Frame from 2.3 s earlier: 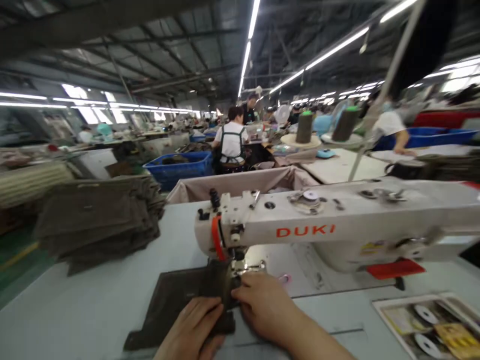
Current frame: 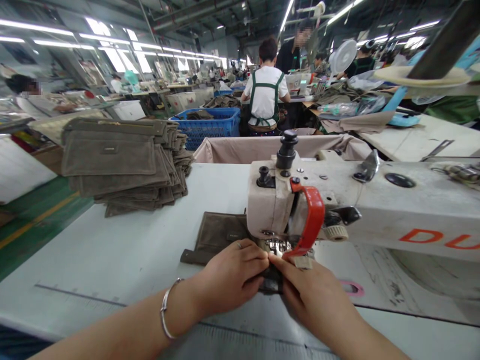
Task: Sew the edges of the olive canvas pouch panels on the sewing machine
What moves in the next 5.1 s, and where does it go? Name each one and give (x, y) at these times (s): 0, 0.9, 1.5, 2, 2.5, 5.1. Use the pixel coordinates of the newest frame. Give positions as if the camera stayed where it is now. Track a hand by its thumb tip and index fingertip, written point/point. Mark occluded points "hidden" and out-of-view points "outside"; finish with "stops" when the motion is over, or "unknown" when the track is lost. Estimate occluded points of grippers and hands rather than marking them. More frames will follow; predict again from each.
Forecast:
olive canvas pouch panel: (233, 247) (236, 239) (231, 232) (231, 230) (232, 229) (115, 157)
left hand: (264, 277)/(274, 269) (263, 262)/(269, 260) (265, 252)/(270, 253) (263, 248)/(268, 249) (262, 249)/(266, 248) unknown
right hand: (290, 278)/(269, 257) (286, 266)/(283, 267) (283, 263)/(273, 263) (283, 260)/(272, 256) (284, 258)/(272, 254) (262, 266)/(258, 271)

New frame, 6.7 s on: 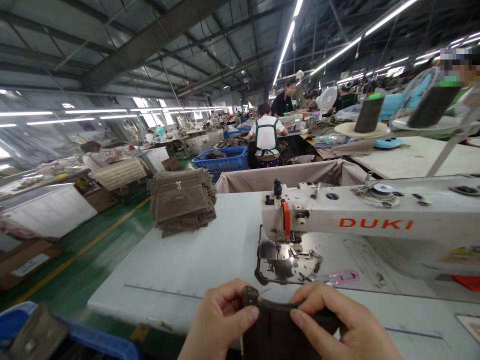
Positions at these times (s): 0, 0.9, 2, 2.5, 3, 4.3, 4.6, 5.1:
olive canvas pouch panel: (277, 330) (252, 260) (251, 262) (252, 261) (252, 259) (253, 251) stops
left hand: (262, 311)/(259, 308) (269, 237)/(270, 233) (273, 260)/(283, 256) (275, 293)/(283, 266) (272, 269)/(286, 261) (279, 278)/(285, 279) (278, 278)/(285, 279) (279, 274)/(283, 275)
right hand: (299, 312)/(304, 325) (282, 266)/(275, 268) (288, 278)/(277, 275) (325, 279)/(303, 272) (295, 292)/(282, 289) (299, 288)/(285, 284) (299, 288)/(283, 279) (297, 283)/(281, 274)

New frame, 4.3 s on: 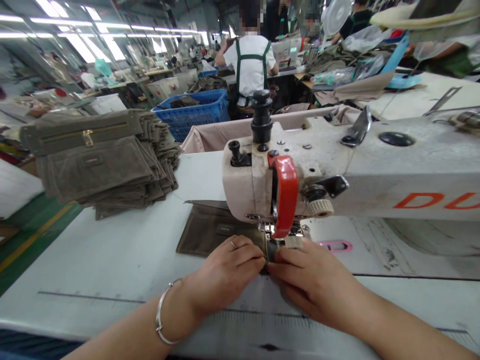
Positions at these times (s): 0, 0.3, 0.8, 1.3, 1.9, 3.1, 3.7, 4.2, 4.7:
olive canvas pouch panel: (225, 233) (224, 233) (224, 228) (226, 207) (221, 213) (236, 282) (247, 286) (238, 284) (237, 274)
left hand: (259, 267)/(267, 267) (258, 267)/(268, 267) (259, 261)/(265, 261) (259, 232)/(262, 234) (252, 231)/(263, 226) (221, 252)/(214, 243) (230, 330)/(232, 267) (244, 331)/(274, 301) (258, 332)/(274, 318)
right hand: (285, 279)/(267, 274) (286, 280)/(264, 269) (283, 274)/(262, 263) (279, 259)/(266, 239) (278, 258)/(266, 243) (280, 266)/(262, 254) (273, 308)/(281, 315) (282, 350)/(277, 351) (287, 357)/(271, 342)

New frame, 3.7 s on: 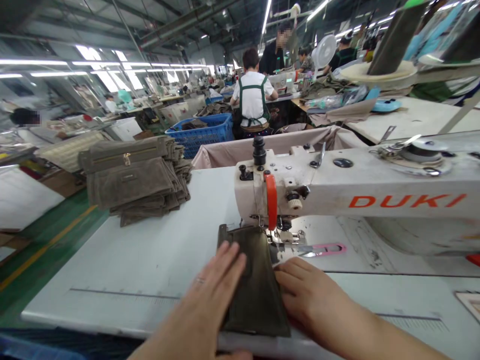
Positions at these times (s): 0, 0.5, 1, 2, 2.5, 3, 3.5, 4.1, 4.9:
olive canvas pouch panel: (251, 282) (243, 282) (242, 271) (244, 269) (243, 269) (242, 269) (241, 255) (239, 231) (237, 212)
left hand: (237, 318)/(239, 263) (249, 327)/(275, 298) (261, 320)/(275, 309) (264, 316)/(278, 319) (265, 317)/(277, 324) (266, 320)/(278, 325) (263, 301)/(271, 304) (262, 262)/(267, 263) (258, 232)/(266, 231)
right hand: (274, 303)/(282, 309) (282, 336)/(278, 341) (286, 338)/(272, 329) (292, 338)/(280, 339) (296, 341)/(279, 336) (292, 336)/(276, 328) (284, 317)/(270, 306) (277, 277)/(266, 271) (276, 255)/(266, 242)

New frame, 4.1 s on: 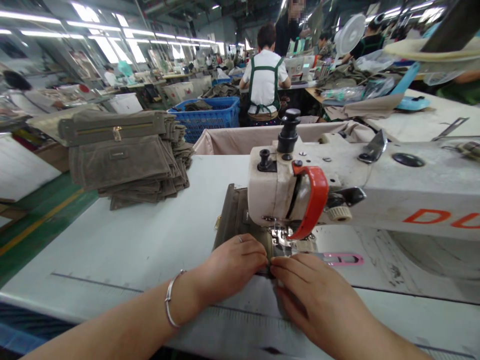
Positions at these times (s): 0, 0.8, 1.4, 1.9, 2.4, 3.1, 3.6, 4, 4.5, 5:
olive canvas pouch panel: (241, 228) (240, 206) (232, 268) (231, 273) (230, 259) (236, 229) (233, 236) (231, 236) (233, 225) (233, 217)
left hand: (266, 265)/(271, 266) (262, 230)/(271, 230) (258, 251)/(269, 245) (275, 324)/(278, 262) (268, 295)/(276, 274) (259, 258)/(270, 245) (264, 260)/(269, 246) (266, 259)/(273, 257) (267, 250)/(271, 252) (264, 239)/(268, 241)
right hand: (283, 285)/(270, 276) (281, 258)/(271, 242) (288, 264)/(271, 252) (291, 271)/(274, 263) (294, 266)/(273, 253) (291, 260)/(277, 244) (288, 252)/(288, 252) (283, 261)/(276, 261) (283, 256)/(275, 257) (284, 247)/(276, 246)

